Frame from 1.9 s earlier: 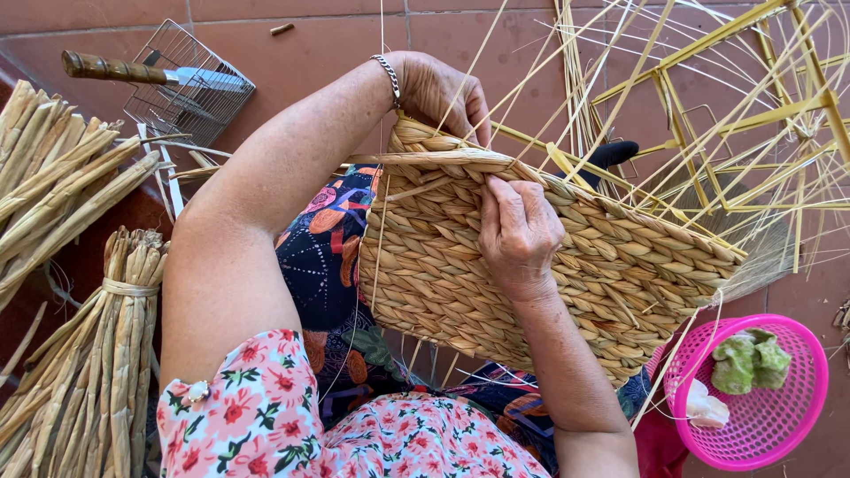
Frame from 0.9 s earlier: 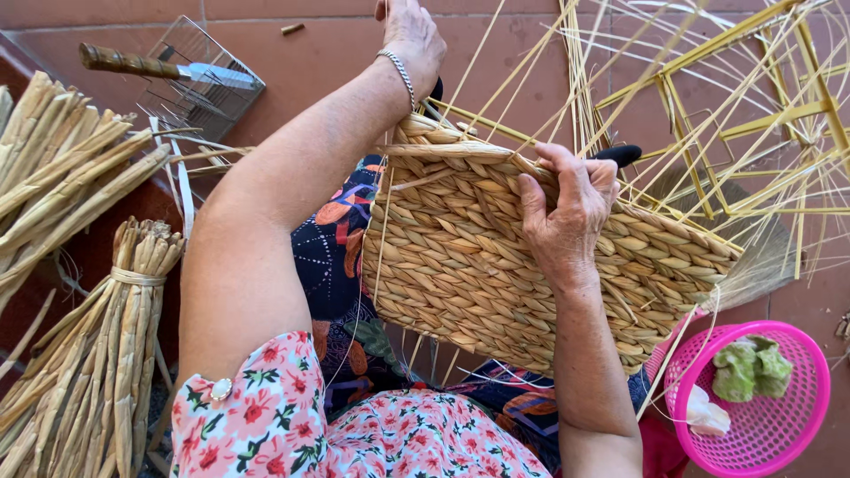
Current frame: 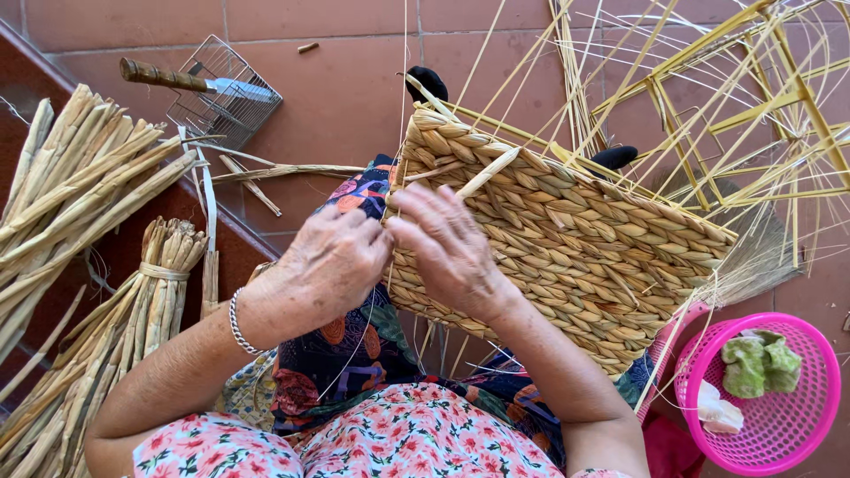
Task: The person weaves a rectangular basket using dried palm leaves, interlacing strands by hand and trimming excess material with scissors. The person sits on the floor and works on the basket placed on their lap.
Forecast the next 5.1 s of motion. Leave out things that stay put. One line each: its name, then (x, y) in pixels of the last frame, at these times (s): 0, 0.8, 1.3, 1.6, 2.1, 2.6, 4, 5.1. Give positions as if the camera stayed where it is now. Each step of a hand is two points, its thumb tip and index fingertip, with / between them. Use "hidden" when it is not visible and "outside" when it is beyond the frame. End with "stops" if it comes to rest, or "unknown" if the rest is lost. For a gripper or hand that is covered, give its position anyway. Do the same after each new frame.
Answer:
woven rectangular basket: (547, 246) (535, 253) (536, 249) (535, 249) (532, 247) (533, 249) (532, 238) (532, 242)
dried palm leaf strand: (445, 202) (637, 212) (531, 184) (529, 162) (523, 160) (520, 161) (513, 154) (510, 182)
left hand: (386, 258)/(383, 246) (483, 166)/(481, 118) (487, 157)/(488, 150) (487, 156)/(487, 154) (482, 155)/(482, 155) (479, 154)/(480, 157) (471, 116)/(496, 128) (433, 96)/(430, 70)
right hand: (422, 240)/(400, 221) (707, 195)/(705, 163) (555, 183)/(558, 162) (517, 189)/(505, 158) (512, 197)/(502, 155) (510, 191)/(500, 150) (494, 164)/(499, 162) (507, 209)/(523, 155)

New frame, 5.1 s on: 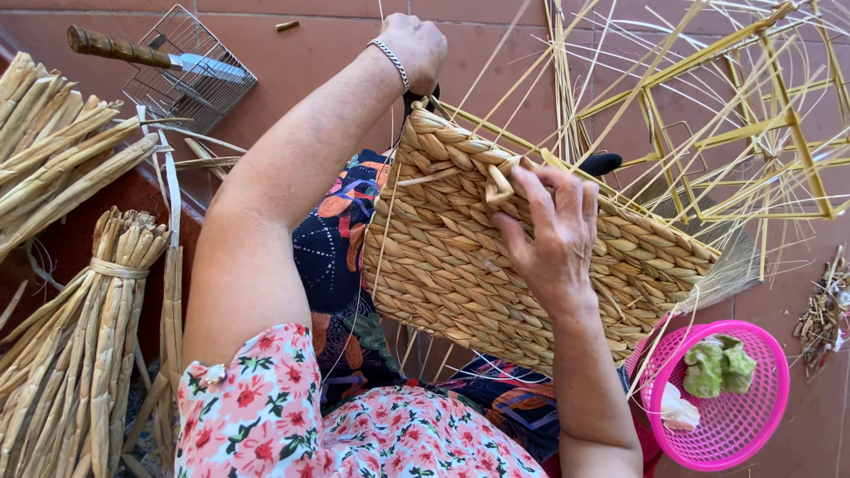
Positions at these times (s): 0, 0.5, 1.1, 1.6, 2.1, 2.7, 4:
woven rectangular basket: (521, 252) (522, 251) (523, 255) (520, 249) (521, 249) (516, 249) (482, 238)
dried palm leaf strand: (498, 186) (489, 165) (494, 167) (459, 127) (360, 47) (377, 38) hidden
left hand: (422, 89)/(420, 61) (402, 57)/(401, 43) (457, 100)/(456, 97) (466, 127)/(459, 118) (428, 128)/(433, 110) (417, 116)/(425, 102) (336, 164)/(340, 152)
right hand: (498, 219)/(519, 166) (489, 182)/(505, 176) (529, 164)/(546, 142) (523, 143)/(534, 154) (514, 150)/(524, 143) (515, 129)/(520, 126) (604, 323)/(601, 318)

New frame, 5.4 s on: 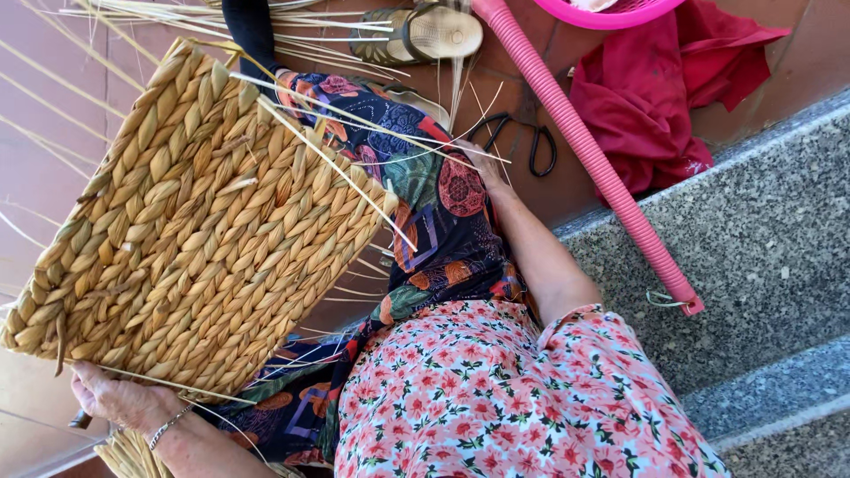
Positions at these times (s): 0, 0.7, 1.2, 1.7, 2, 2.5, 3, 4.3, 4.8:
woven rectangular basket: (199, 226) (226, 216) (208, 215) (139, 242) (170, 227) (167, 223) (170, 227) stops
black scissors: (507, 135) (502, 123) (498, 111) (606, 102) (616, 82) (316, 88) (302, 92) (288, 126) (281, 128)
left hand: (67, 361)/(80, 347) (83, 337)/(93, 331) (72, 333)/(59, 337) (163, 199)/(147, 196) (227, 124)/(216, 105) (200, 111)/(191, 111) (199, 99)/(190, 102) (196, 138)/(194, 139) (198, 140)/(191, 137)
right hand: (456, 140)/(454, 130) (504, 116)/(515, 109) (520, 106)/(504, 123) (627, 119)/(616, 72) (587, 69)/(594, 45) (343, 124)/(315, 61) (332, 121)/(291, 64) (317, 153)/(275, 101) (315, 161)/(268, 103)

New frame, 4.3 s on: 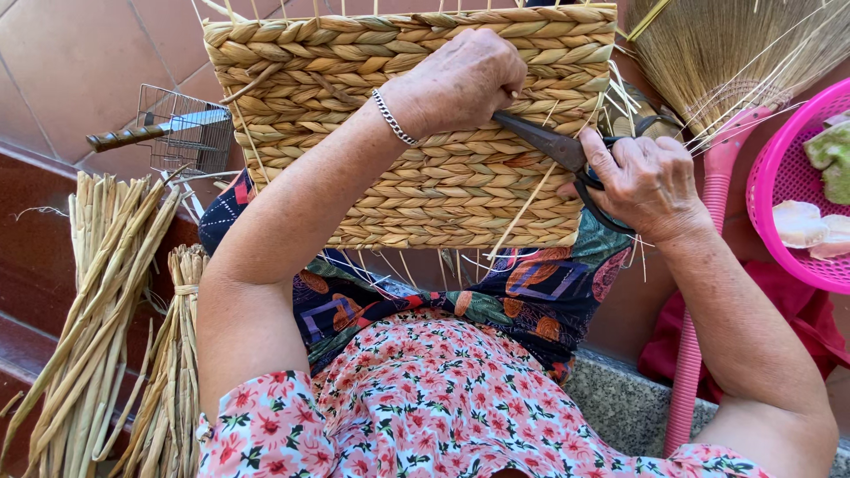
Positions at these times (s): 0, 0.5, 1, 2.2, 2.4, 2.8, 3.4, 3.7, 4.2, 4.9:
black scissors: (571, 153) (569, 151) (611, 130) (516, 67) (520, 72) (537, 92) (493, 94) (468, 86) (517, 88) (419, 82)
left hand: (505, 94)/(505, 95) (507, 98)/(507, 91) outside (409, 6)/outside outside (379, 50)/(387, 56) (386, 45)/(376, 43) (388, 49)/(380, 50) (297, 26)/(303, 23) (297, 33)/(296, 34)
right hand: (562, 187)/(587, 130) (557, 191)/(585, 129) (583, 178)/(621, 117) (507, 110)/(534, 39) (514, 112)/(541, 44) (530, 138)/(557, 72) (492, 139)/(506, 70) (472, 119)/(478, 60) (507, 133)/(533, 69) (430, 130)/(431, 60)

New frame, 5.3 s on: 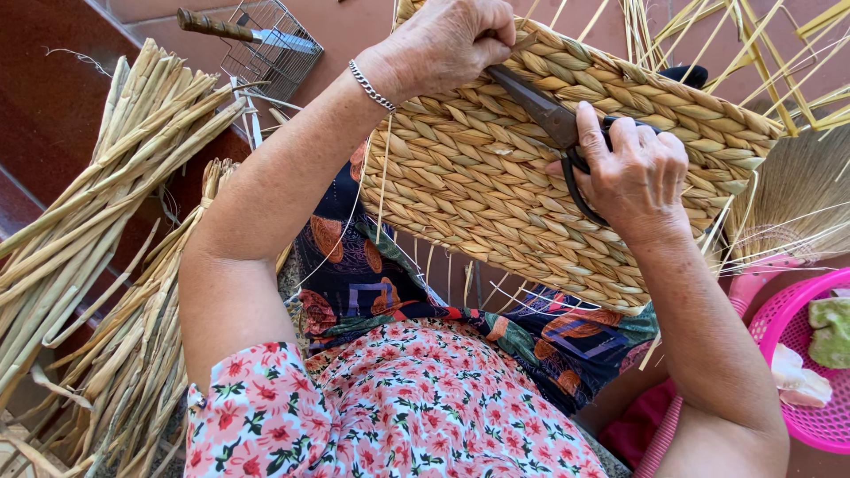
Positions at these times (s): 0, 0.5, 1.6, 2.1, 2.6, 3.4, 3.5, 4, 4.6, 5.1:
black scissors: (560, 126) (592, 122) (538, 90) (559, 104) (632, 182) (603, 199) (595, 193) (592, 194) (585, 183) (618, 210)
left hand: (509, 47)/(501, 48) outside/(433, 3) (437, 27)/(430, 38) (394, 18)/(393, 30) (384, 72)/(368, 60) (541, 131)/(536, 128) (545, 132)/(538, 130) (539, 118)/(533, 116) (548, 126)/(540, 128) (508, 150)/(513, 142)
right hand: (546, 164)/(586, 105) (570, 167)/(615, 107) (539, 119)/(562, 61) (552, 138)/(587, 81) (607, 224)/(654, 174) (590, 233)/(624, 184) (587, 226)/(616, 178) (579, 223)/(614, 179) (563, 216)/(600, 159) (599, 241)/(635, 191)

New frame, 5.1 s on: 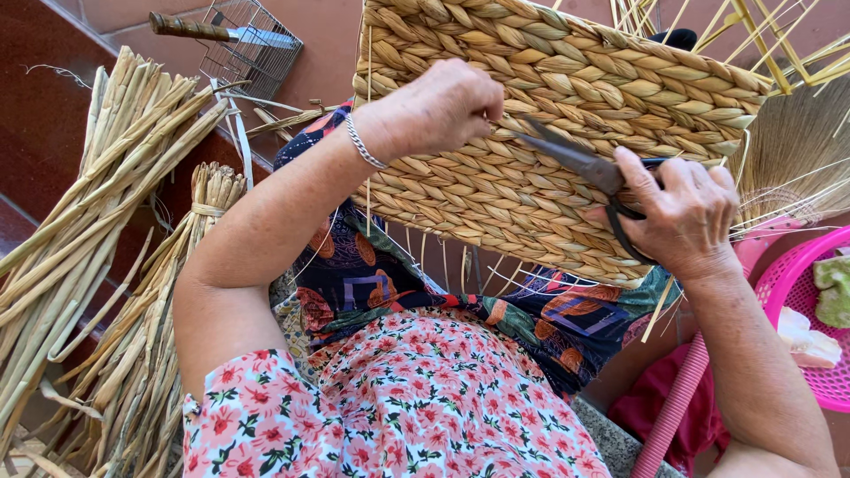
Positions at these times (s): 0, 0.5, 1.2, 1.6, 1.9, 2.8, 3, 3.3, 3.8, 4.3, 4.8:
woven rectangular basket: (547, 138) (546, 138) (543, 128) (545, 129) (540, 127) (538, 119) (536, 122) (535, 124) (540, 138) (538, 174) (526, 176)
black scissors: (604, 175) (537, 155) (556, 180) (499, 181) (476, 177) (476, 180) (469, 179) (468, 179) (580, 191) (655, 263) (623, 292)
left hand: (486, 122)/(490, 113) (483, 112)/(480, 113) (417, 156)/(413, 144) (413, 140)/(408, 141) (406, 141)/(402, 142) (397, 134)/(391, 131) (396, 134)/(391, 131) (398, 133)/(393, 131) (351, 105)/(352, 109) (394, 172)/(394, 172) (525, 240)/(528, 231)
right hand: (587, 210)/(619, 154) (529, 192)/(550, 132) (548, 214)/(562, 154) (502, 215)/(504, 160) (481, 213)/(484, 157) (474, 215)/(485, 156) (471, 217)/(479, 156) (466, 215)/(474, 152) (560, 229)/(594, 171) (625, 292)/(671, 253) (606, 320)/(642, 282)

